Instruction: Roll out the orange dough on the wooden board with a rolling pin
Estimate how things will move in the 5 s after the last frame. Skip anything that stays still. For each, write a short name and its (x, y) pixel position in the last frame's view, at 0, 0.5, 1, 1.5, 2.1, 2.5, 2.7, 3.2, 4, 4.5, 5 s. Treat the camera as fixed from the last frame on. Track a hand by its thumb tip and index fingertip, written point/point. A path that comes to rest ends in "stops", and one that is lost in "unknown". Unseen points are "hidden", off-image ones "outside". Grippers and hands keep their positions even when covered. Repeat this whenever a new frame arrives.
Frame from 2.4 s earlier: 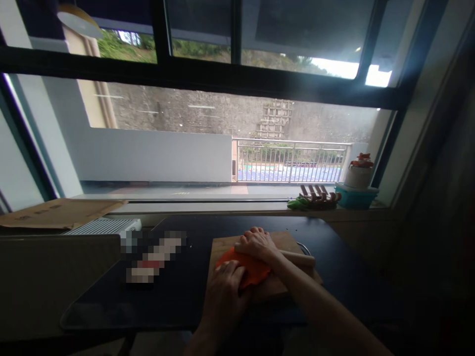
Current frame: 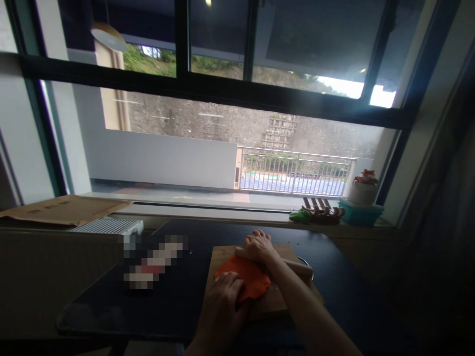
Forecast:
orange dough sheet: (243, 278) (243, 278) (244, 279) (237, 283) (240, 284) (240, 287) (243, 288) (246, 285) (245, 285) (245, 285) (241, 282)
wooden rolling pin: (274, 262) (274, 263) (274, 264) (275, 257) (276, 258) (271, 271) (271, 270) (272, 264) stops
left hand: (245, 299)/(247, 291) (246, 297)/(248, 290) (248, 300)/(248, 290) (242, 253)/(238, 248) (226, 253)/(229, 252) (216, 283)/(228, 259) (218, 284)/(229, 267) (224, 299)/(240, 279) (229, 298)/(242, 277) (227, 293)/(233, 301) (226, 295)/(240, 283)
right hand: (245, 241)/(245, 245) (245, 240)/(245, 245) (240, 242)/(242, 244) (258, 244)/(262, 250) (258, 250)/(261, 251) (242, 244)/(245, 251) (243, 246)/(246, 254) (246, 243)/(251, 255) stops

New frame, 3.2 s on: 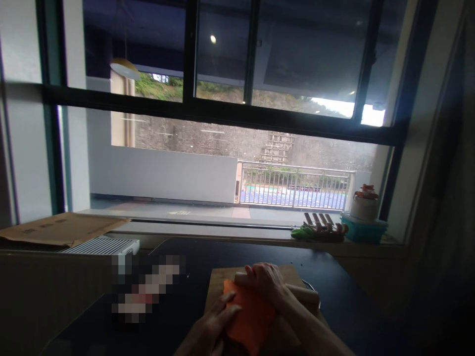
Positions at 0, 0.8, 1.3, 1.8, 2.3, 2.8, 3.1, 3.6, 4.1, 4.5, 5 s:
orange dough sheet: (249, 315) (248, 315) (248, 316) (244, 312) (253, 324) (249, 323) stops
wooden rolling pin: (276, 289) (276, 287) (274, 283) (276, 286) (279, 297) (279, 299) (277, 292) (276, 289) (277, 292) (279, 300) (279, 299)
left hand: (224, 333)/(243, 307) (231, 332)/(244, 305) (228, 326)/(235, 336) (227, 328)/(243, 313) (236, 338)/(243, 322) (235, 340)/(236, 327) (237, 342)/(235, 327) (234, 341)/(235, 328) (232, 342)/(236, 326) stops
right hand: (249, 264)/(254, 278) (248, 268)/(252, 279) (246, 268)/(252, 282) (249, 266)/(254, 279) (246, 276)/(244, 276) (241, 277)/(240, 272) (241, 269)/(242, 265) (239, 263)/(242, 263) (238, 267)/(240, 267) (237, 277)/(238, 276) (236, 277)/(236, 277)

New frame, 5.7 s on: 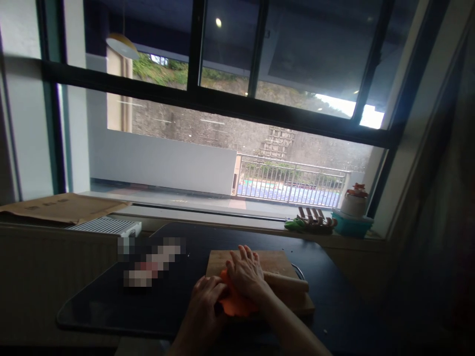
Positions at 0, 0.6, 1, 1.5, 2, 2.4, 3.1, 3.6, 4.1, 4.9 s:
wooden rolling pin: (269, 279) (269, 281) (269, 275) (270, 273) (271, 274) (270, 280) (285, 275) (288, 283) stops
right hand: (229, 259)/(231, 251) (233, 261)/(233, 252) (237, 252)/(239, 248) (238, 251)/(239, 254) (244, 256)/(244, 259) (247, 266)/(246, 260) (264, 257)/(265, 267) (250, 256)/(249, 254) (248, 254)/(247, 250) (247, 258)/(245, 254)

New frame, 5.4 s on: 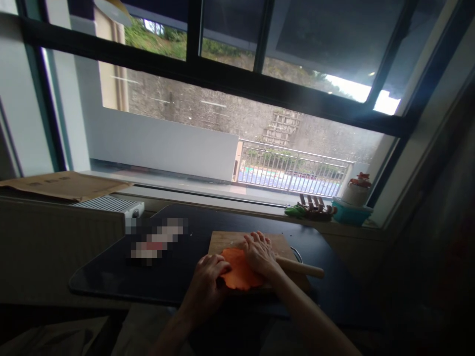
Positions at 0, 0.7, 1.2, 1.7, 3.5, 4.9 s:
wooden rolling pin: (284, 264) (284, 261) (283, 264) (282, 266) (265, 254) (264, 249)
left hand: (222, 282)/(232, 273) (221, 281)/(232, 272) (219, 283)/(232, 273) (219, 282)/(232, 272) (234, 287)/(239, 281) (236, 288)/(242, 283)
right hand: (245, 241)/(244, 236) (245, 239)/(243, 239) (243, 241)/(243, 233) (241, 242)/(242, 233) (244, 234)/(245, 245) (237, 230)/(237, 232)

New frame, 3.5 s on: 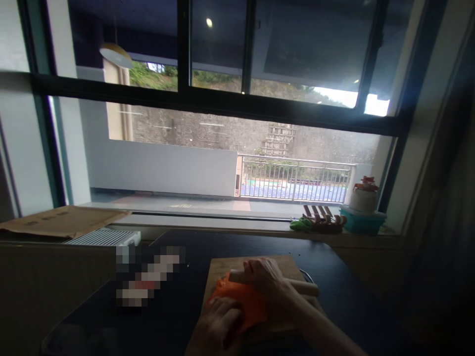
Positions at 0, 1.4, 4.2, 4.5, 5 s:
orange dough sheet: (239, 303) (240, 303) (241, 324) stops
wooden rolling pin: (274, 283) (272, 276) hidden (275, 290) (276, 293)
left hand: (239, 332)/(244, 324) (241, 335)/(247, 327) (229, 344)/(233, 343) stops
right hand: (247, 260)/(250, 273) (240, 255)/(240, 257) unknown

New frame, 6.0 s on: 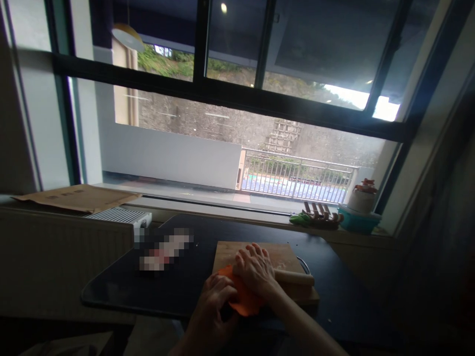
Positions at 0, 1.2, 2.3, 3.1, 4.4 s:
wooden rolling pin: (273, 275) (274, 275) (278, 261) (270, 267) (269, 265)
left hand: (234, 307)/(238, 306) (235, 308)/(238, 307) (239, 299)/(245, 293) (232, 304)/(241, 294) (236, 303)/(240, 293)
right hand: (239, 256)/(238, 253) (238, 257)/(238, 256) (252, 240)/(255, 252) (244, 246)/(244, 244) (241, 245)/(242, 245)

